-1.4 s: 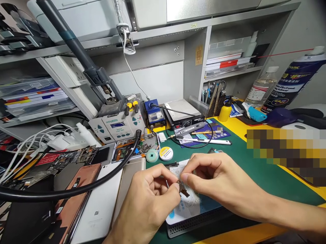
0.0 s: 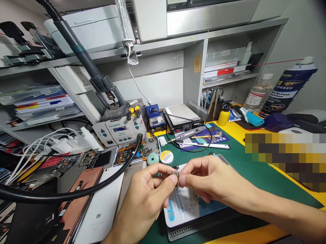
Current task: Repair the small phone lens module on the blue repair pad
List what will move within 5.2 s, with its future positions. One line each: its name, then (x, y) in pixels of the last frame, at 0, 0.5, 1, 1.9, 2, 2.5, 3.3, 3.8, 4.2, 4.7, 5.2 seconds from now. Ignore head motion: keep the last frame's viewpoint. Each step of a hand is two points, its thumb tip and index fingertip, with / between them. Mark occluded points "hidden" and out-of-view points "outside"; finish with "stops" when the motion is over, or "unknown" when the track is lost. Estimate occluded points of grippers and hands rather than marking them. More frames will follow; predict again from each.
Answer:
small phone lens module with flex cable: (176, 174) (175, 177) (174, 184) (175, 188) (175, 187) (175, 183) (174, 174) (175, 174) (173, 174) (174, 175) (174, 180)
left hand: (177, 173)/(176, 174) (174, 175)/(173, 181) (176, 181)/(174, 186) (182, 196)/(179, 195) (181, 194)/(179, 194) (183, 187)/(179, 182) (175, 174)/(172, 170) (178, 174)/(176, 173) (175, 173)/(172, 169) (178, 178)/(177, 179) (179, 185)/(182, 186)
right hand: (177, 181)/(181, 187) (179, 184)/(182, 188) (181, 177)/(185, 187) (178, 188)/(181, 196) (178, 187)/(177, 189) (180, 186)/(173, 175) (177, 179)/(184, 186) (177, 176)/(183, 184) (178, 176)/(182, 183) (178, 175)/(181, 183) (181, 179)/(181, 185)

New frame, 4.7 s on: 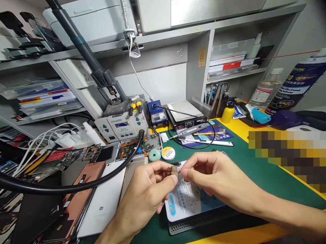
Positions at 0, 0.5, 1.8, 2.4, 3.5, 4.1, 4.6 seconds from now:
small phone lens module with flex cable: (176, 171) (176, 176) (177, 169) (176, 169) (179, 174) (181, 166) (181, 167)
left hand: (180, 174)/(179, 175) (181, 181)/(184, 182) (182, 175)/(182, 185) (179, 173)/(177, 183) (184, 184)/(179, 187) (182, 168)/(181, 172) (183, 169)/(182, 176)
right hand: (181, 171)/(183, 180) (183, 175)/(184, 181) (182, 167)/(184, 171) (182, 173)/(186, 179) (186, 174)/(190, 181) (187, 169)/(191, 176) (186, 170)/(193, 177)

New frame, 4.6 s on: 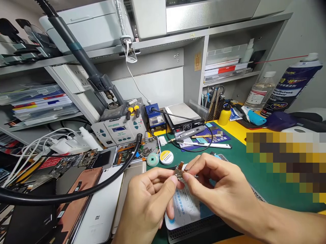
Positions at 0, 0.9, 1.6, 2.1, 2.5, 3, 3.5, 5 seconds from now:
small phone lens module with flex cable: (179, 172) (180, 172) (178, 174) (178, 179) (177, 184) (181, 180) (183, 179) (181, 183)
left hand: (181, 174)/(180, 181) (181, 174)/(181, 176) (180, 179)/(180, 184) (180, 186)/(180, 197) (181, 189)/(180, 198) (185, 186)/(187, 190) (186, 177)/(188, 183) (183, 184)/(185, 191)
right hand: (184, 176)/(191, 183) (186, 175)/(191, 183) (183, 176)/(187, 182) (185, 182)/(187, 188) (186, 187)/(185, 191) (181, 174)/(190, 180) (183, 173)/(192, 178) (183, 179)/(187, 185)

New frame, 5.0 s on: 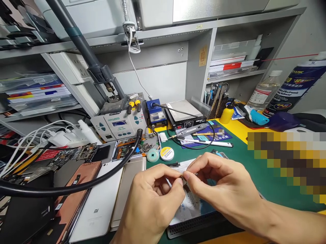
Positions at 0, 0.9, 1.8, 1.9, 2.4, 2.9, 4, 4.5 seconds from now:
small phone lens module with flex cable: (183, 180) (181, 172) (180, 178) (180, 179) (182, 178) (174, 184) (175, 170) (174, 181)
left hand: (185, 181)/(187, 187) (183, 169)/(181, 166) (183, 179)/(181, 181) (185, 180)/(182, 183) (182, 182)/(182, 185) (183, 189)/(174, 167) (178, 170)/(175, 179) (184, 183)/(177, 186)
right hand: (185, 175)/(189, 182) (181, 166)/(183, 163) (183, 172)/(183, 178) (183, 174)/(183, 179) (180, 178)/(177, 167) (179, 186)/(181, 190) (182, 170)/(183, 177) (191, 184)/(190, 191)

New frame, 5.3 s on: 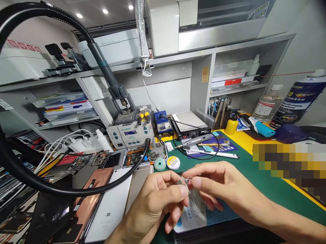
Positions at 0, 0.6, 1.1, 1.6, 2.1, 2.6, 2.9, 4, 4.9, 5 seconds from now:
small phone lens module with flex cable: (183, 182) (186, 189) (188, 194) (199, 223) (193, 234) (185, 200) (190, 204) (189, 198) (185, 196) (186, 196)
left hand: (191, 189)/(187, 195) (193, 194)/(188, 198) (198, 205)/(201, 202) outside (192, 241)/(194, 234) (188, 203)/(185, 206) (187, 205)/(188, 209) (187, 199)/(190, 204) (189, 196)/(187, 200) (190, 198)/(187, 201)
right hand: (191, 180)/(182, 183) (192, 192)/(193, 197) (195, 189)/(185, 188) (222, 211)/(197, 207) (208, 194)/(198, 189) (185, 176)/(198, 192) (186, 176)/(201, 196) (195, 179)/(196, 184) (197, 166)/(199, 184) (196, 161)/(197, 184)

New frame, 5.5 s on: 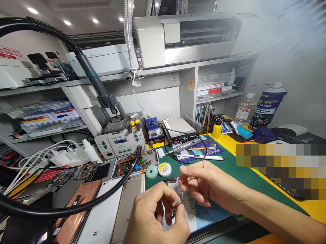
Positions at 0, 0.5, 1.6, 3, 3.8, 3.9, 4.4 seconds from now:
small phone lens module with flex cable: (175, 206) (184, 215) (169, 196) (171, 191) (174, 195) stops
left hand: (178, 207)/(178, 210) (182, 217)/(186, 216) (176, 196)/(174, 200) (170, 191)/(173, 194) (172, 197)/(174, 200) (173, 197)/(175, 201) (175, 198)/(176, 201)
right hand: (180, 168)/(182, 186) (177, 178)/(183, 195) (180, 184)/(186, 198) (184, 188)/(183, 193) (181, 192)/(183, 196) stops

